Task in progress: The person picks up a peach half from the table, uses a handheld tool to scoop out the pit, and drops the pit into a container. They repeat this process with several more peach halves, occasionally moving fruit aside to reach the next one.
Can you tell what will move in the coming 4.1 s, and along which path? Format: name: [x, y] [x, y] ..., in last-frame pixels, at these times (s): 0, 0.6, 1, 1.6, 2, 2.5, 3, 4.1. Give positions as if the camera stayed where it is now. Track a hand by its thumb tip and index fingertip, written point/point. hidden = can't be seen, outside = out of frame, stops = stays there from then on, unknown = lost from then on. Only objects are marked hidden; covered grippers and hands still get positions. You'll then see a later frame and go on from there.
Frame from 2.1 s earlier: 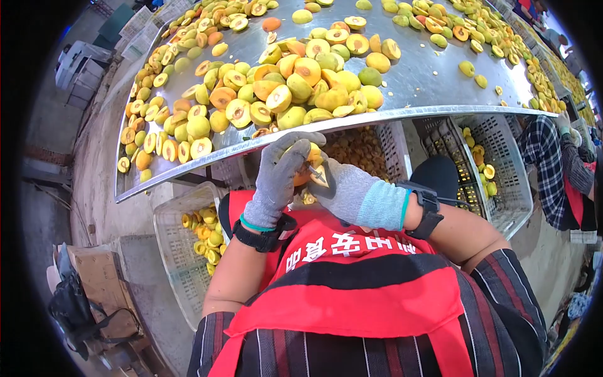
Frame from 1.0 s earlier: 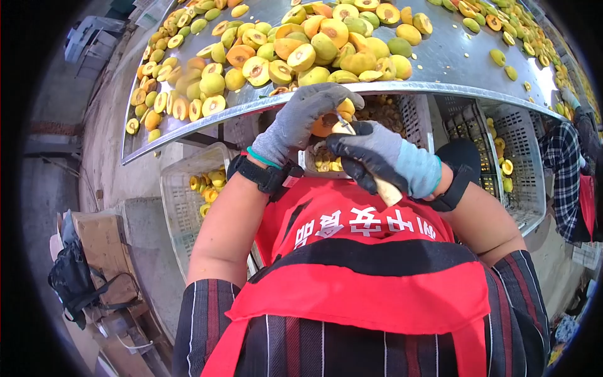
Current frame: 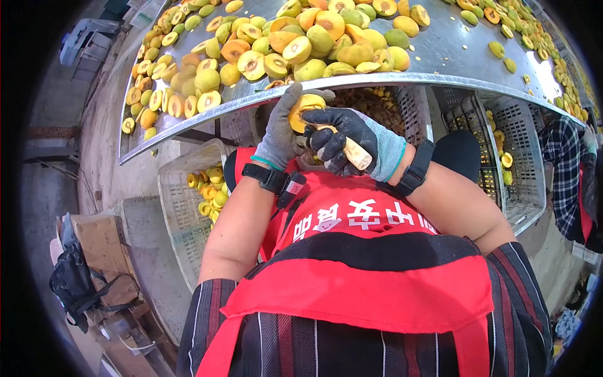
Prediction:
wooden-handled pitting tool: [339, 141] [359, 144] [365, 157] [413, 136] [391, 140] [371, 119] [374, 128] [355, 154]
peach half: [306, 112] [327, 97] [339, 103] [241, 131] hidden hidden hidden hidden
peach half: [276, 65] [276, 65] [276, 65] [276, 65] [270, 62] [302, 74] [326, 103] [319, 106]
left hand: [296, 85]/[327, 95] [322, 80]/[338, 78] [315, 79]/[349, 79] [235, 118]/[232, 110] [270, 66]/[252, 58] [296, 78]/[297, 60] [293, 82]/[325, 75] [324, 91]/[336, 83]
right hand: [311, 112]/[316, 127] [334, 115]/[336, 134] [336, 124]/[333, 146] [404, 102]/[397, 118] [380, 113]/[375, 129] [352, 104]/[346, 105] [350, 124]/[358, 131] [322, 149]/[326, 144]

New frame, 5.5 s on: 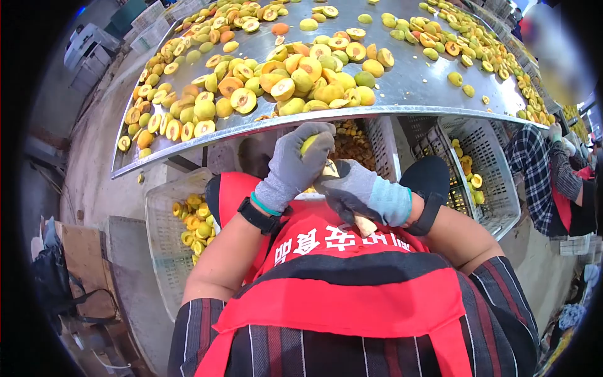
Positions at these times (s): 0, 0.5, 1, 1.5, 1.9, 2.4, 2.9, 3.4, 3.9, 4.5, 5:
wooden-handled pitting tool: [343, 191] [334, 183] [334, 162] [356, 156] [351, 155] [347, 128] [339, 129] [319, 135] [316, 152] [334, 151] [345, 139]
peach half: [315, 149] [307, 156] [319, 121] [238, 127] hidden hidden hidden hidden hidden hidden hidden
peach half: [283, 90] [283, 90] [283, 90] [283, 90] [283, 90] [313, 114] [309, 136] [294, 126] [303, 132] [308, 125] [314, 112]
left hand: [328, 139]/[335, 139] [312, 137]/[329, 141] [308, 107]/[326, 110] [230, 124]/[241, 123] [268, 101]/[252, 90] [312, 131]/[295, 83] [307, 139]/[312, 110] [275, 110]/[288, 98] [295, 107]/[310, 111] [295, 96]/[324, 106] [288, 93]/[316, 91]
right hand: [317, 187]/[319, 188] [313, 176]/[319, 187] [314, 158]/[317, 163] [356, 129]/[344, 152] [348, 128]/[339, 155] [332, 107]/[326, 118] [316, 140]/[324, 120] [309, 144]/[319, 129] [310, 164]/[307, 156] [314, 138]/[314, 154] [336, 118]/[330, 134]

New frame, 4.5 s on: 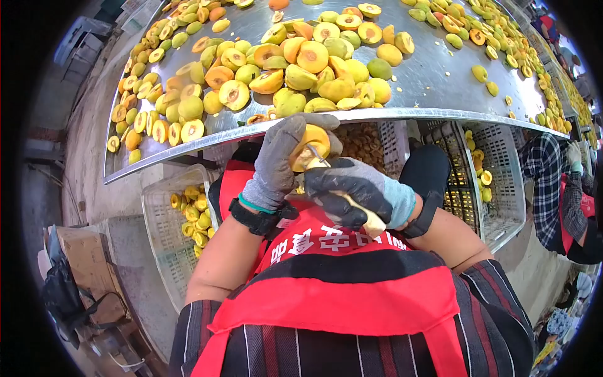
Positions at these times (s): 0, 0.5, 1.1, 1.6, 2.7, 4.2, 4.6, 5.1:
wooden-handled pitting tool: [343, 193] [357, 183] [367, 183] [358, 168] [315, 172] [371, 172] [373, 176] [372, 160]
peach half: [310, 148] [318, 124] hidden hidden hidden hidden hidden hidden
peach half: [234, 94] [234, 94] [234, 94] [245, 105] [297, 152] [215, 152] hidden hidden
peach half: [290, 105] [290, 105] [290, 105] [290, 105] [290, 105] [290, 105] [290, 105] [315, 123]
left hand: [292, 117]/[332, 124] [284, 103]/[322, 97] [221, 104]/[203, 85] [253, 105]/[248, 88] [286, 139]/[301, 124] [207, 141]/[213, 124] [277, 116]/[258, 97] [313, 140]/[312, 102]
right hand: [318, 176]/[318, 195] [348, 151]/[338, 175] [370, 142]/[353, 184] [343, 155]/[335, 162] [297, 177]/[300, 171] [364, 141]/[354, 166] [379, 138]/[359, 165] [375, 125]/[351, 138]

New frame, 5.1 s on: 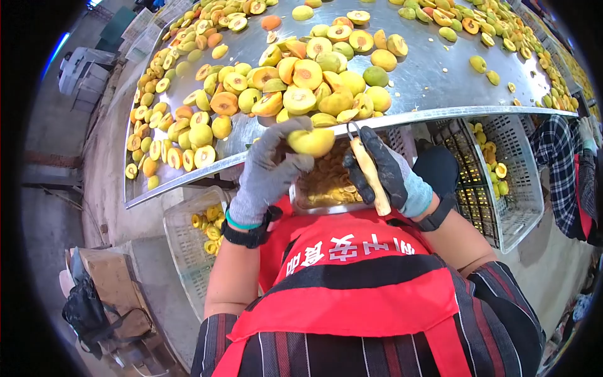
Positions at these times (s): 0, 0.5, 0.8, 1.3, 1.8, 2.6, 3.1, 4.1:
wooden-handled pitting tool: [369, 172] [343, 168] [328, 171] [320, 186] [332, 204] [347, 203] [382, 190] [348, 157]
peach half: [311, 142] [306, 160] [294, 159] [305, 168] [309, 173] [320, 153] [207, 194] hidden
peach half: [299, 100] [299, 100] [299, 100] [299, 100] [299, 100] [299, 100] [299, 100] [309, 140]
left hand: [309, 160]/[304, 124] [271, 146]/[305, 125] [256, 150]/[291, 131] [280, 150]/[303, 140] [305, 152]/[325, 154] [306, 129]/[333, 131] [210, 180]/[207, 166] [303, 136]/[303, 120]
right hand: [368, 137]/[347, 152] [318, 165]/[323, 149] [317, 183]/[324, 170] [315, 203]/[310, 192] [308, 210]/[312, 206] [322, 203]/[327, 214] [382, 156]/[364, 174] [322, 155]/[325, 155]

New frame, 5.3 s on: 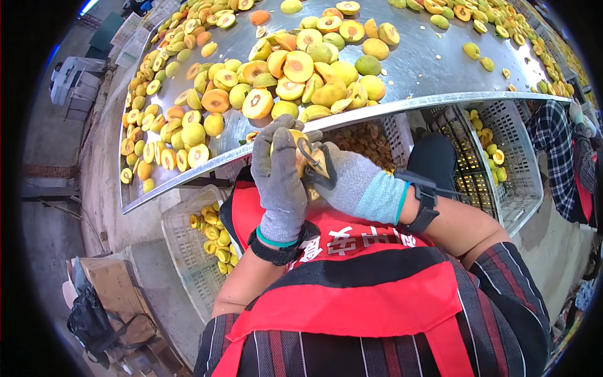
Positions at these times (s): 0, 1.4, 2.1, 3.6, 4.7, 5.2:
wooden-handled pitting tool: [319, 164] [313, 172] [321, 175] [377, 182] [331, 153] [320, 167]
peach half: [294, 151] [299, 154] [310, 145] [191, 202] hidden hidden
peach half: [315, 114] [315, 114] [315, 114] [315, 114] [301, 138] [296, 142]
left hand: [275, 137]/[287, 119] [288, 129]/[301, 119] [310, 122]/[316, 115] [177, 187]/[182, 175] [285, 135]/[289, 121] [271, 132]/[296, 116]
right hand: [320, 184]/[313, 170] [302, 191]/[304, 180] [304, 183]/[302, 169] [374, 148]/[362, 183] [318, 169]/[328, 160] [304, 186]/[297, 173]

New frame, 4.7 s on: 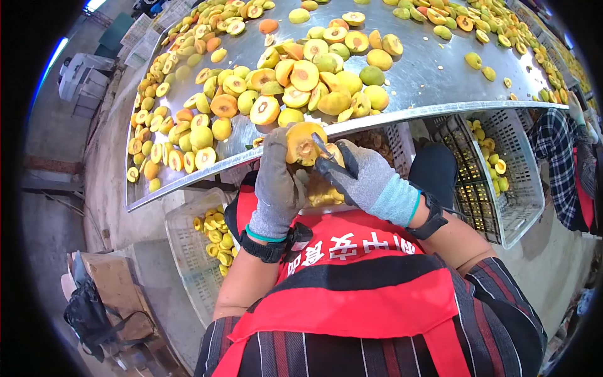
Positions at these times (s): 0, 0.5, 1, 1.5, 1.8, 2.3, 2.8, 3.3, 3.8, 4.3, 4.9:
wooden-handled pitting tool: [334, 158] [322, 172] [330, 192] [337, 198] [363, 185] [382, 187] [359, 159] [329, 161] [318, 185] [334, 188] [342, 197]
peach half: [305, 143] [301, 147] [311, 165] [307, 147] [240, 172] hidden hidden hidden hidden hidden hidden
orange peach half: [265, 110] [265, 110] [265, 110] [265, 110] [265, 110] [270, 105] [322, 155] [291, 153] [295, 158] [307, 148] [313, 162]
left hand: [290, 140]/[294, 127] [277, 136]/[301, 123] [320, 162]/[325, 147] [290, 128]/[318, 124] [220, 162]/[240, 151] [277, 115]/[256, 97] [304, 156]/[307, 126] [265, 156]/[288, 131] [303, 157]/[301, 132] [308, 144]/[305, 124] [318, 155]/[325, 138]
right hand: [321, 173]/[330, 166] [307, 189]/[301, 177] [309, 200]/[315, 201] [318, 196]/[319, 208] [347, 182]/[352, 193] [376, 159]/[371, 192] [345, 130]/[328, 145] [322, 178]/[321, 166] [314, 200]/[312, 189] [309, 183]/[317, 198] [323, 199]/[325, 208]

